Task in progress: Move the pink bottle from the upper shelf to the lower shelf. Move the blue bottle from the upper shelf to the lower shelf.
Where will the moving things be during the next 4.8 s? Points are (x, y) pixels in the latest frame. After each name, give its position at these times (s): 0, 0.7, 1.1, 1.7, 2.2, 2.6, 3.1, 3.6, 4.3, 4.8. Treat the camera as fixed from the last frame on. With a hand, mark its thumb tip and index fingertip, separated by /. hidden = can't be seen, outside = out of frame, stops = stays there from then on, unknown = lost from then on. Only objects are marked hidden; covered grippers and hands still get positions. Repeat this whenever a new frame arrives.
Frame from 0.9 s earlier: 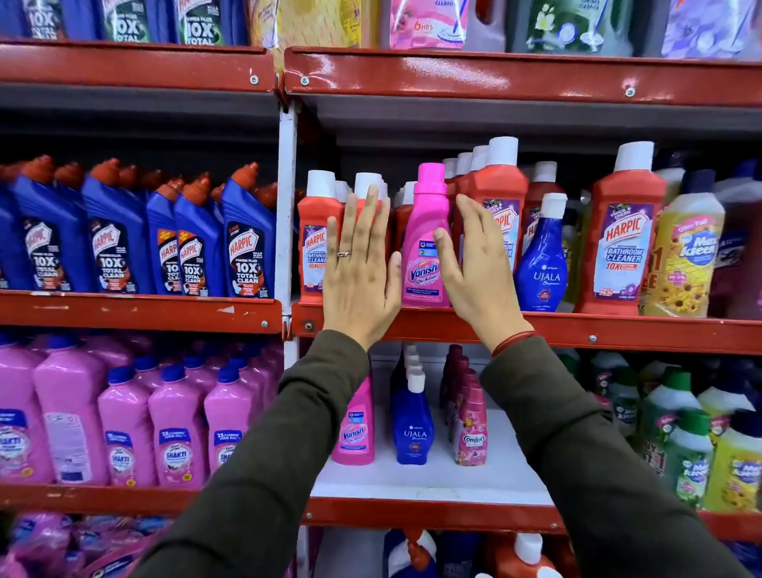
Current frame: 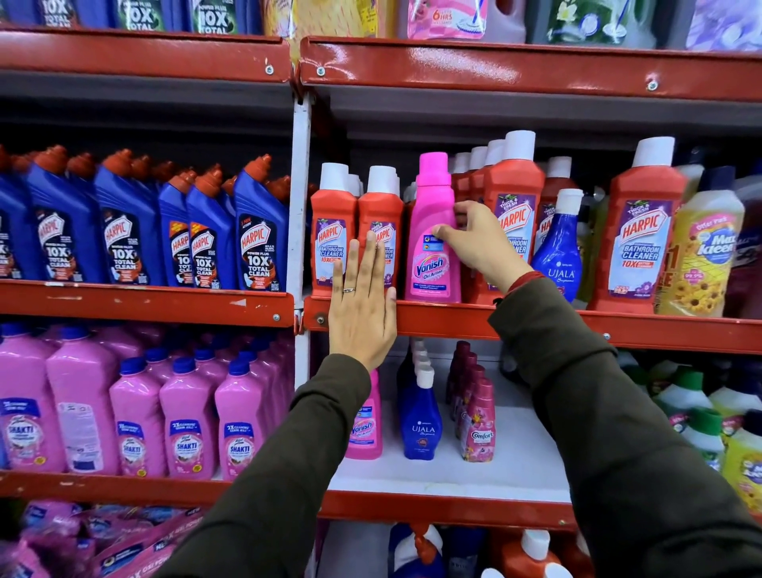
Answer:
pink Vanish bottle: (432, 234) (451, 238) (429, 393) (369, 422) (366, 423) (392, 416) stops
blue Ujala bottle: (558, 254) (558, 254) (558, 254) (558, 254) (558, 254) (558, 254) (558, 254) (565, 253) (519, 368) (437, 433)
left hand: (386, 287)/(373, 245) (386, 303)/(377, 259) (372, 408)/(364, 362) (367, 476)/(347, 432) (367, 475)/(348, 430) (427, 381)/(409, 335) (455, 316)/(441, 275) (455, 317)/(441, 274) (442, 389)/(432, 343) (420, 482)/(408, 437)
right hand: (433, 227)/(445, 214) (458, 225)/(464, 211) (433, 389)/(438, 362) (371, 425)/(380, 402) (371, 426)/(381, 395) (472, 335)/(474, 334) (566, 267)/(567, 243) (574, 259)/(581, 239) (527, 374)/(528, 348) (442, 444)/(447, 419)

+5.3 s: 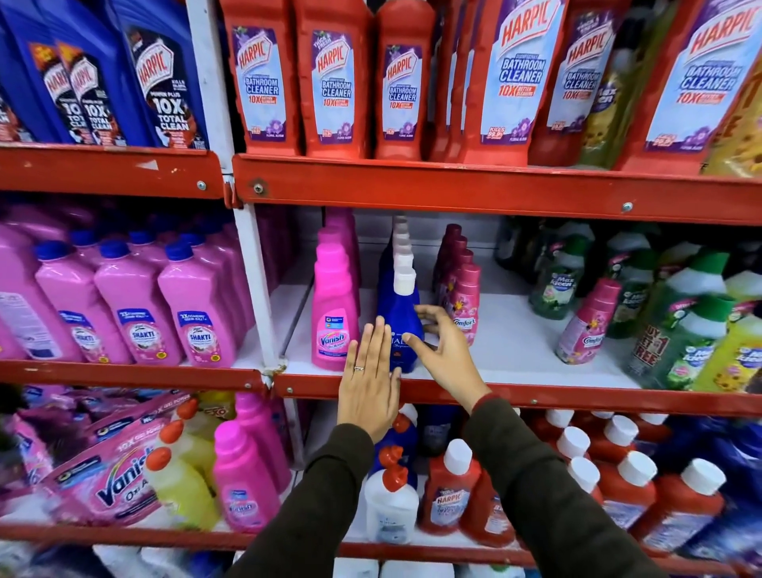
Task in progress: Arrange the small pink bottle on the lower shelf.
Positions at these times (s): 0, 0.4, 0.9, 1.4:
small pink Comfort bottle: (588, 323) (588, 323) (587, 321) (510, 324)
right hand: (405, 335)/(414, 309) (476, 309)/(499, 286) (577, 317)/(613, 299) (498, 307)/(529, 295)

